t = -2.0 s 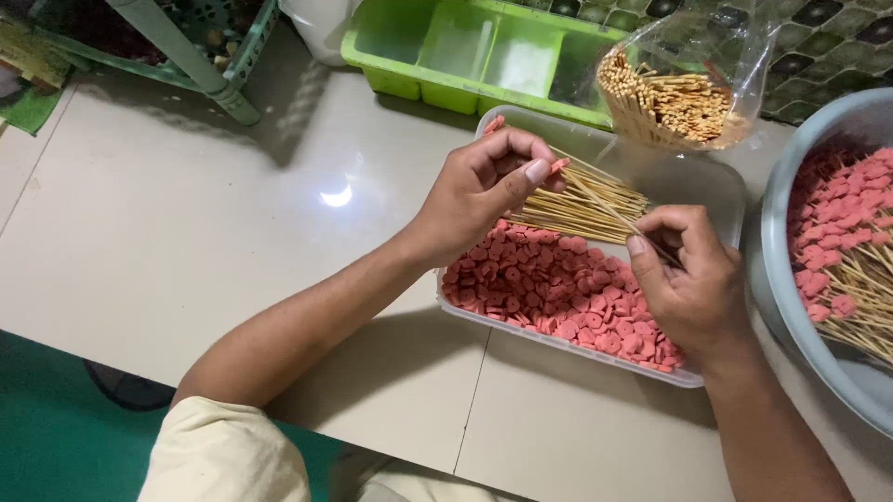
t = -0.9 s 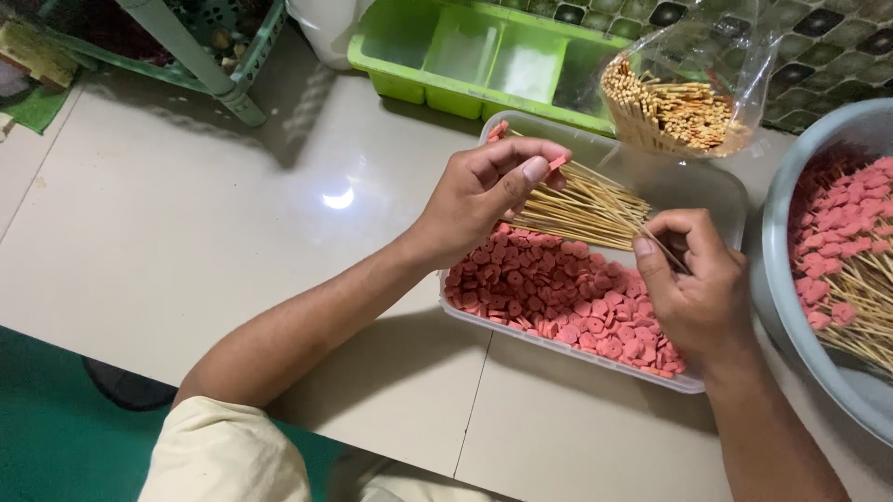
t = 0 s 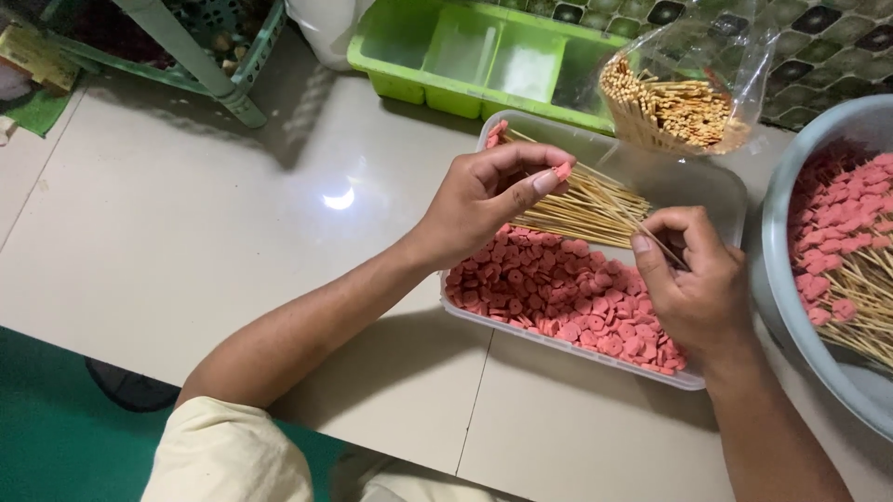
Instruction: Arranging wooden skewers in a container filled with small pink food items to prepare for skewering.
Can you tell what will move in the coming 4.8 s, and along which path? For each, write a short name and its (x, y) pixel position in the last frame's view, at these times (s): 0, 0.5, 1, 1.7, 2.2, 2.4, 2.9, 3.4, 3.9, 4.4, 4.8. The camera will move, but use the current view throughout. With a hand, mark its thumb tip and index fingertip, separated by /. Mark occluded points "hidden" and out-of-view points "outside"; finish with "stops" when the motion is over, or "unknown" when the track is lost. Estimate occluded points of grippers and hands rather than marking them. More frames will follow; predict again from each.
wooden skewer: (625, 219) (631, 207) (581, 200) (548, 193) (546, 191) (546, 191) hidden hidden hidden hidden hidden
wooden skewer: (646, 226) (647, 210) (586, 179) (566, 170) (566, 169) (566, 167) (566, 165) (566, 160) (567, 163) (561, 160) (621, 157)
small pink food slice: (562, 172) (578, 156) (520, 173) hidden hidden hidden hidden hidden hidden hidden hidden
left hand: (553, 181)/(569, 164) (541, 179)/(545, 175) (572, 331)/(564, 314) (579, 323)/(578, 292) (576, 311)/(577, 231) (573, 311)/(572, 233) (574, 310)/(568, 234) (571, 310)/(565, 235) (571, 310)/(565, 235) (577, 300)/(570, 225) (567, 293)/(574, 255)
right hand: (642, 236)/(649, 229) (649, 229)/(655, 225) (619, 218)/(612, 211) (585, 196)/(572, 189) (581, 196)/(567, 188) (580, 193)/(566, 183) (583, 199)/(568, 195) (586, 190)/(572, 185) (575, 194)/(566, 187) (590, 185)/(581, 180) (632, 174)/(615, 165)

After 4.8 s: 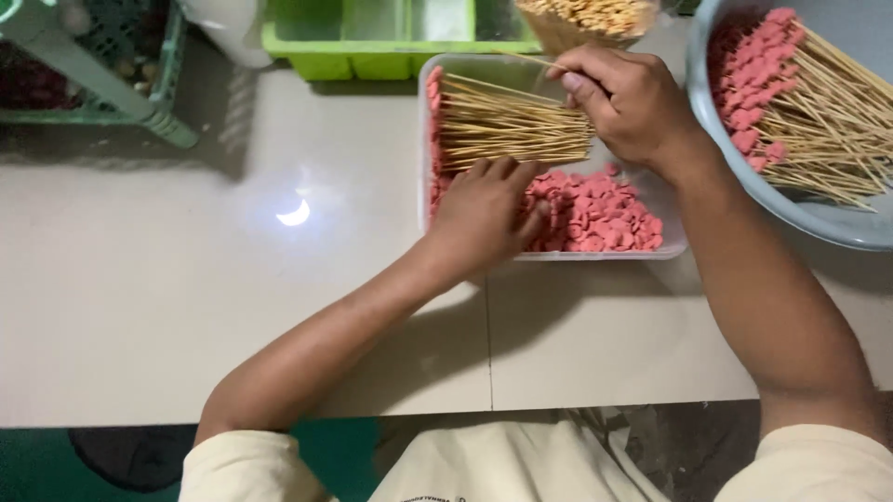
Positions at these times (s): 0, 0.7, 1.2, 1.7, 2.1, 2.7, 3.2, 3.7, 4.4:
wooden skewer: (554, 64) (553, 136) (541, 141) (541, 145) (539, 146) (562, 119) stops
small pink food slice: hidden hidden hidden hidden hidden (534, 136) (503, 78) (510, 80) (507, 91)
left hand: (544, 205)/(539, 171) (528, 209)/(542, 207) (508, 214)/(534, 216) (500, 224)/(512, 223) (499, 234)/(507, 236) (537, 141)/(537, 133) (502, 90)/(498, 73) (507, 98)/(502, 83) (497, 88)/(502, 81)
right hand: (568, 77)/(552, 74) (564, 141)/(548, 135) (562, 149)/(549, 143) (561, 153)/(548, 147) (562, 153)/(547, 147) (580, 128)/(559, 121) (578, 133)/(559, 117) (579, 128)/(561, 114) (576, 135)/(557, 119)

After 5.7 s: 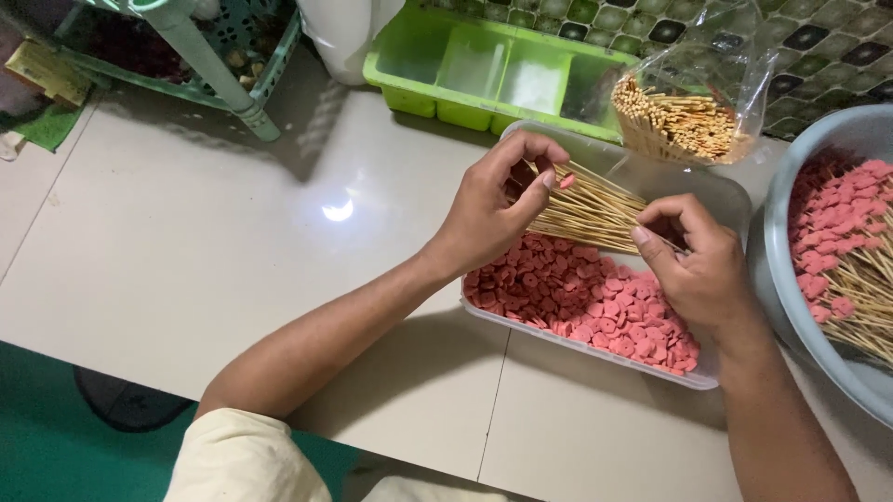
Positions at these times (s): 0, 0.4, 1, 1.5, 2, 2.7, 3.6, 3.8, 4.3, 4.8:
wooden skewer: (627, 222) (631, 205) (573, 191) (562, 199) (562, 203) (565, 201) hidden hidden hidden hidden
small pink food slice: (567, 181) (578, 167) (517, 174) hidden hidden hidden hidden hidden hidden hidden
left hand: (550, 174)/(563, 163) (597, 323)/(605, 307) (591, 332)/(584, 316) (594, 328)/(594, 301) (590, 328)/(591, 301) (593, 329)/(592, 303) (608, 325)/(624, 299) (613, 292)/(643, 268) (626, 197)/(670, 151) (611, 199)/(656, 140)
right hand: (637, 233)/(642, 221) (647, 216)/(649, 210) (595, 205)/(592, 195) (577, 208)/(575, 200) (574, 214)/(572, 204) (576, 215)/(572, 202) (604, 209)/(600, 201) (637, 201)/(628, 193) (678, 134)/(679, 108) (684, 136)/(667, 121)

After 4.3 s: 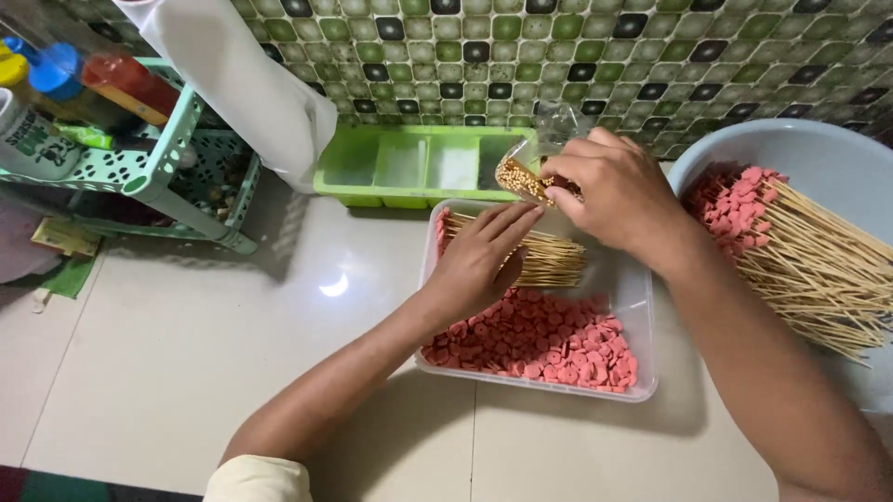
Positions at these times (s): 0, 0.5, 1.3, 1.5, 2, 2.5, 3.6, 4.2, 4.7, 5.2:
bundle of wooden skewers: hidden hidden hidden hidden hidden hidden (515, 169) (524, 173) (517, 177) (550, 175)
left hand: (523, 250)/(542, 211) (515, 253)/(530, 205) (513, 259)/(529, 211) (516, 262)/(529, 212) (515, 266)/(527, 212) (516, 266)/(527, 214) (496, 226)/(475, 160) (506, 234)/(513, 175) (506, 239)/(517, 180) (515, 216)/(505, 165)
right hand: (551, 194)/(546, 174) (552, 196)/(542, 185) (537, 198)/(541, 180) (535, 197)/(537, 178) (535, 199)/(538, 180) (529, 188)/(535, 181) (515, 169)/(535, 168) (516, 171)/(516, 158) (513, 147)/(517, 158) (542, 126)/(562, 141)

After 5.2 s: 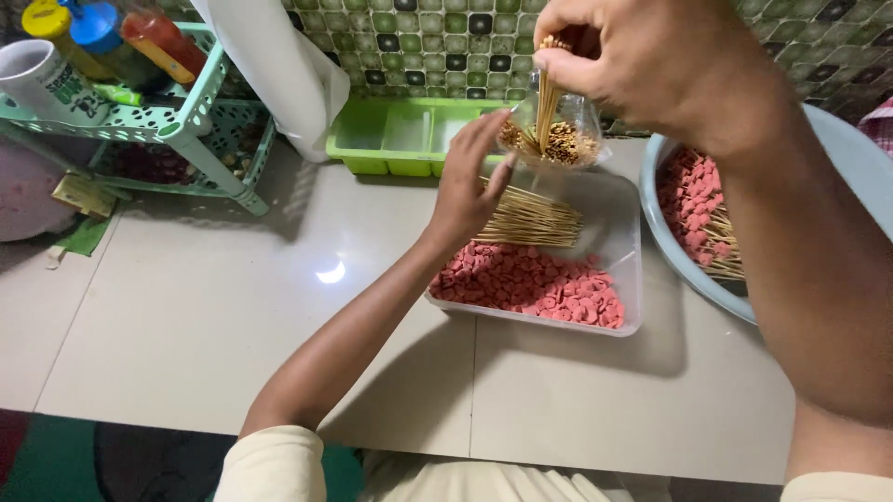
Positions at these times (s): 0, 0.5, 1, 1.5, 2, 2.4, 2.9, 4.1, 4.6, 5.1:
bundle of wooden skewers: (548, 95) (639, 112) (541, 78) (563, 128) (580, 146) (573, 152) (575, 162) (507, 170) (493, 173) (497, 162)
left hand: (514, 162)/(506, 112) (566, 138)/(632, 128) (562, 99)/(588, 111) (567, 183)/(592, 185) (567, 189)/(580, 196) (573, 185)/(577, 204) (570, 196)/(581, 198) (501, 159)/(529, 180) (485, 173)/(521, 187) (506, 183)/(537, 201)
right hand: (543, 50)/(559, 65) (737, 145)/(734, 141) (605, 178)/(595, 178) (652, 156)/(617, 125) (565, 135)/(527, 140) (572, 135)/(525, 135) (567, 140)/(522, 156) (632, 160)/(597, 149) (677, 172)/(633, 153) (600, 135)/(581, 132)

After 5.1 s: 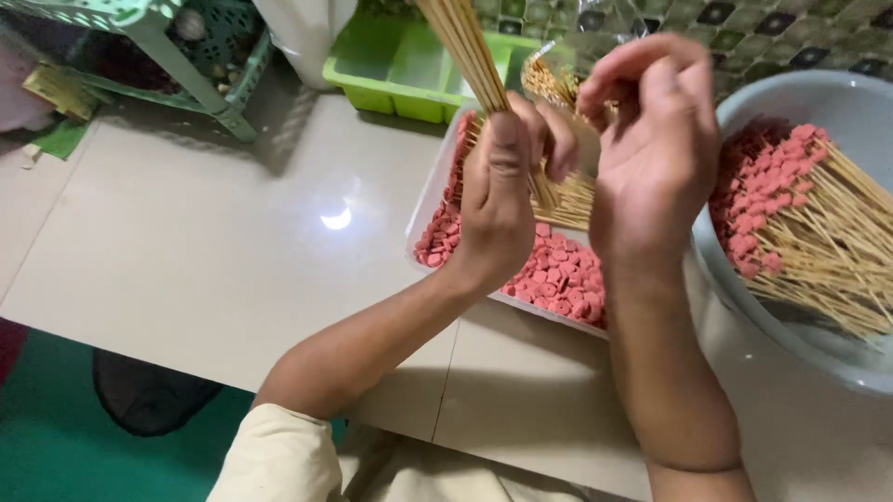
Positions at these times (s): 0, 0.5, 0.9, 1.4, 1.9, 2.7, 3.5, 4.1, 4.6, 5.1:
bundle of wooden skewers: (495, 98) (554, 113) (569, 116) (524, 166) (482, 138) (543, 172) (544, 209) (553, 195) (569, 189) (573, 192)
small pink food slice: hidden hidden hidden hidden hidden hidden hidden (482, 225) (492, 121) (502, 136)
left hand: (501, 129)/(543, 163) (536, 193)/(529, 229) (540, 248)/(537, 248) (528, 132)/(581, 157) (450, 115)/(503, 127) (535, 159)/(541, 191) (473, 250)/(484, 242) (495, 232)/(493, 230) (482, 133)/(500, 116) (492, 141)/(511, 129)
right hand: (648, 76)/(623, 70) (540, 136)/(501, 126) (549, 131)/(519, 151) (516, 177)/(493, 161) (742, 119)/(685, 93) (537, 196)/(566, 211) (537, 221)/(531, 224) (544, 211)/(533, 202) (554, 203)/(551, 189) (554, 208)/(560, 196)

